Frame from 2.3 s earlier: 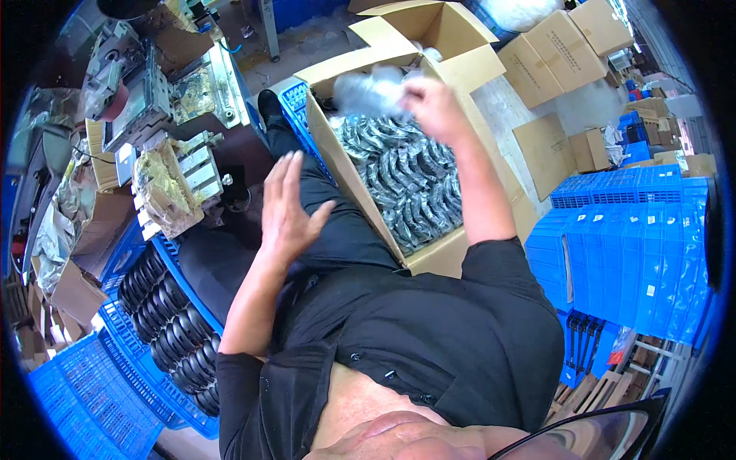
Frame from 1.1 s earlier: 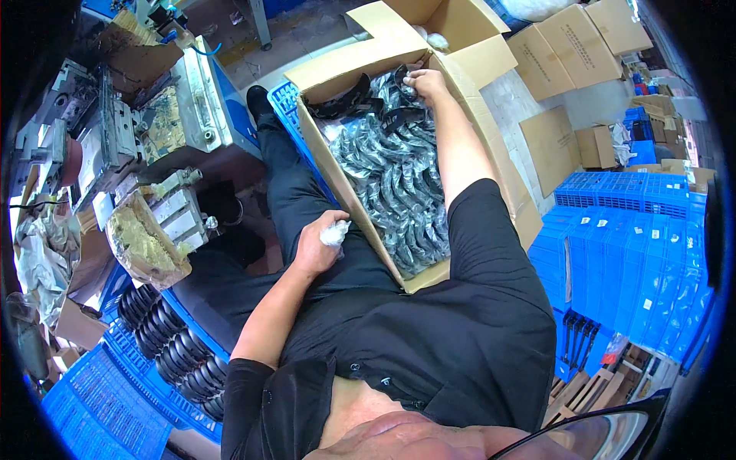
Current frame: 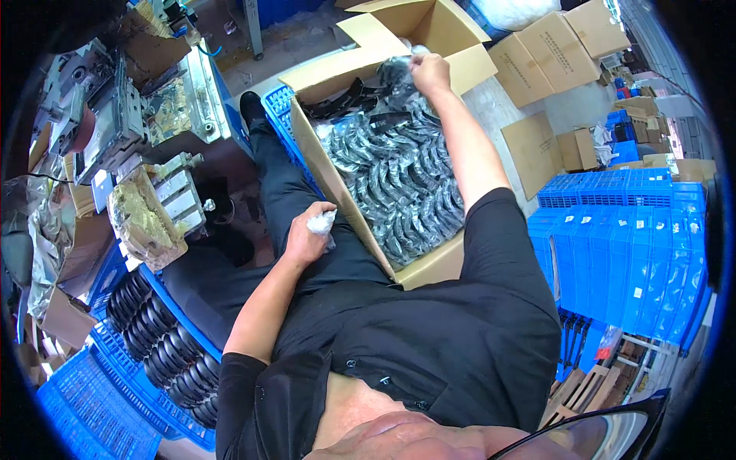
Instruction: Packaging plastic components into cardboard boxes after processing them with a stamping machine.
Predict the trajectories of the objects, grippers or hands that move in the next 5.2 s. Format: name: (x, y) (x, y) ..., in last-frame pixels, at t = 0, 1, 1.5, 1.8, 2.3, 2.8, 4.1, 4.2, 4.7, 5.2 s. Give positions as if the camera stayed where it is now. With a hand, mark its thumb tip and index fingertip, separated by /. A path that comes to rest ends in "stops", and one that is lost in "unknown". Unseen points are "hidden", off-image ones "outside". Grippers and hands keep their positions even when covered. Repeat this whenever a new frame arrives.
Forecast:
bunch of clear plastic bags: (322, 224) (341, 214) (361, 194) (332, 191) (318, 222) stops
clear plastic bag: (397, 78) (409, 92) (388, 200) (364, 185) hidden hidden hidden hidden hidden hidden
curved black plastic part: hidden hidden hidden (396, 182) (404, 137) (386, 124) hidden hidden hidden hidden
left hand: (331, 218)/(332, 208) (347, 210)/(348, 183) (376, 193)/(377, 183) (335, 178)/(342, 170) (313, 214)/(321, 207) stops
right hand: (410, 62)/(410, 60) (446, 108)/(444, 104) (401, 178)/(399, 167) (395, 198)/(397, 161) (411, 141)/(404, 136) (400, 128)/(396, 108) (450, 119)/(447, 111) (451, 121)/(448, 113) (437, 122)/(434, 114) (330, 149)/(320, 137)

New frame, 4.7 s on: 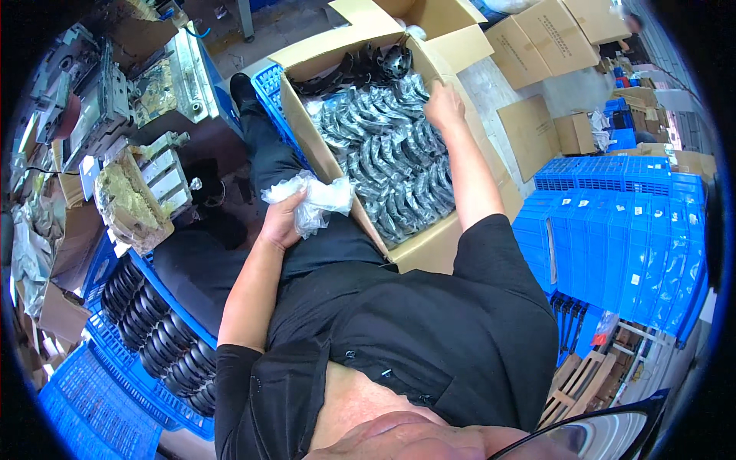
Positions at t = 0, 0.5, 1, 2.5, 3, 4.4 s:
bunch of clear plastic bags: (309, 198) (307, 199) (309, 198) (332, 174) (331, 210) (329, 202)
clear plastic bag: (319, 113) (315, 117) (314, 114) (376, 92) hidden hidden
clear plastic bag: hidden hidden hidden hidden (351, 106) (346, 85)
left hand: (303, 188)/(312, 181) (300, 189)/(310, 183) (302, 188)/(312, 182) (337, 167)/(330, 145) (324, 199)/(330, 196) (323, 193)/(329, 191)
right hand: (432, 99)/(429, 91) (322, 126)/(312, 114) (320, 120)/(314, 115) (401, 103)/(400, 98) (355, 103)/(351, 90) (359, 61)/(362, 59)

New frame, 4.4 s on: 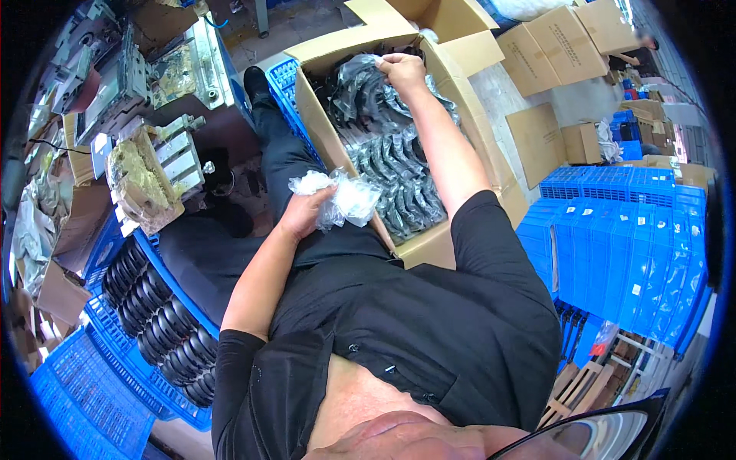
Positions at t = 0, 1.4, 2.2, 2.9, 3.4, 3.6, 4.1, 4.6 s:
bunch of clear plastic bags: (339, 197) (343, 182) (350, 194) (340, 176) (332, 207) (334, 207) (336, 207) (339, 184)
clear plastic bag: (361, 83) (389, 71) (394, 89) (371, 207) hidden hidden hidden hidden
clear plastic bag: hidden hidden hidden hidden (359, 76) (359, 77) (377, 52) (370, 213)
left hand: (333, 186)/(340, 186) (347, 182)/(346, 176) (355, 188)/(352, 184) (358, 180)/(353, 157) (334, 206)/(335, 199) (336, 205)/(337, 199) (337, 205)/(335, 190) (351, 190)/(353, 163)
right hand: (375, 60)/(378, 59) (412, 56)/(413, 53) (418, 74)/(419, 69) (366, 176)/(361, 169) (366, 68)/(363, 55) (369, 70)/(367, 67) (401, 45)/(405, 46) (352, 184)/(347, 174)

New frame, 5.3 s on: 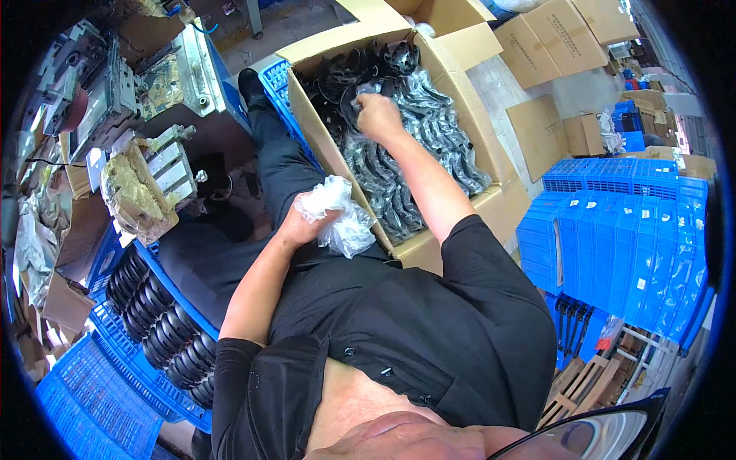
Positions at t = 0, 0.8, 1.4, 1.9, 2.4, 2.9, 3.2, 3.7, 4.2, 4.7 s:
bunch of clear plastic bags: (338, 214) (338, 213) (339, 213) (334, 170) (343, 195) (343, 185) (331, 195) (331, 195) (351, 149) (353, 141)
clear plastic bag: (366, 94) (379, 93) (378, 78) (365, 207) hidden hidden hidden hidden hidden hidden
clear plastic bag: hidden hidden hidden hidden hidden hidden (371, 99) (384, 92) (374, 186) hidden
left hand: (338, 213)/(339, 206) (340, 213)/(342, 202) (341, 211)/(342, 200) (355, 173)/(348, 143) (342, 196)/(342, 183) (344, 185)/(348, 165) (332, 196)/(339, 179) (334, 196)/(341, 180) (366, 154)/(362, 119) (351, 140)/(354, 127)
right hand: (364, 113)/(357, 105) (385, 66)/(388, 67) (392, 62)/(393, 60) (349, 165)/(343, 156) (367, 99)/(368, 86) (383, 89)/(379, 70) (384, 103)/(392, 99) (383, 71)/(383, 69) (378, 124)/(373, 120) (403, 103)/(407, 102)

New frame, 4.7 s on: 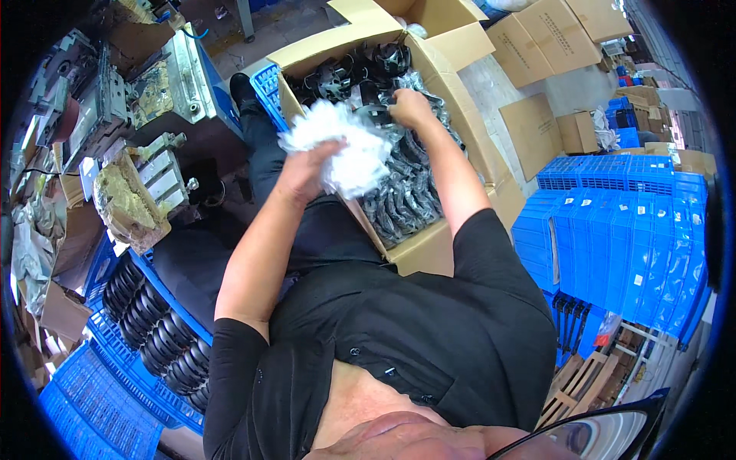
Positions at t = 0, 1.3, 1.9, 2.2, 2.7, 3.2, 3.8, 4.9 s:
bunch of clear plastic bags: (343, 146) (316, 201) (327, 178) (352, 171) (350, 160) (355, 181) stops
clear plastic bag: (389, 106) (385, 98) (403, 88) (384, 109) hidden hidden hidden hidden
clear plastic bag: hidden hidden hidden hidden hidden hidden (391, 104) (387, 86)
left hand: (341, 145)/(344, 131) (312, 199)/(319, 184) (329, 174)/(333, 165) (357, 172)/(352, 136) (350, 156)/(349, 140) (356, 184)/(356, 168) stops
right hand: (394, 105)/(398, 104) (403, 83)/(402, 77) (423, 79)/(422, 76) (408, 98)/(409, 94) (367, 99)/(367, 95) (395, 87)/(407, 78) (397, 118)/(386, 99) (397, 73)/(405, 74)

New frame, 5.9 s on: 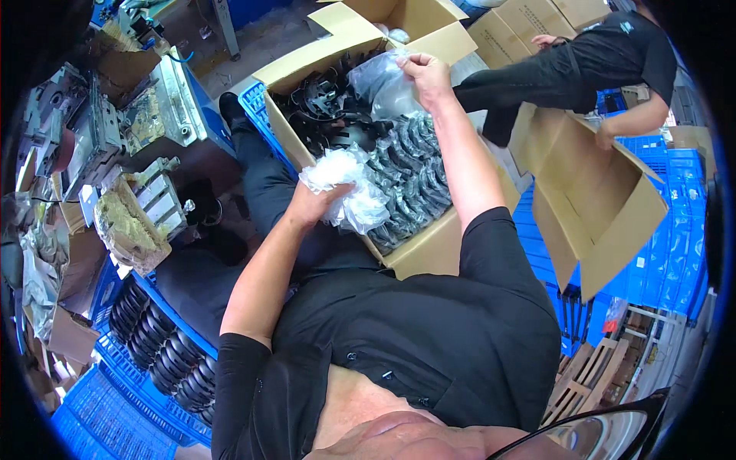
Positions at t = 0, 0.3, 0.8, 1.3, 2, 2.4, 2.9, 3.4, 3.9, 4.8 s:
bunch of clear plastic bags: (347, 187) (341, 175) (346, 170) (355, 190) (355, 189) (353, 188) (353, 187) (351, 174) (346, 176) (355, 192)
clear plastic bag: (377, 76) (371, 63) (372, 204) hidden hidden hidden hidden hidden hidden hidden
clear plastic bag: hidden hidden (409, 101) (405, 102) (406, 102) (400, 76) (360, 78) (378, 66) (373, 203) hidden
left hand: (350, 187)/(348, 172) (343, 174)/(339, 162) (358, 173)/(361, 158) (354, 190)/(356, 180) (357, 191)/(356, 181) (354, 191)/(353, 179) (352, 190)/(352, 173) (356, 174)/(357, 151) (356, 188)/(360, 174) (357, 197)/(357, 187)
right hand: (395, 61)/(399, 63) (406, 51)/(410, 51) (362, 151)/(357, 140) (416, 121)/(416, 114) (417, 122)/(414, 116) (423, 68)/(423, 62) (383, 65)/(383, 60) (401, 59)/(401, 53) (358, 154)/(352, 149) (391, 147)/(409, 137)

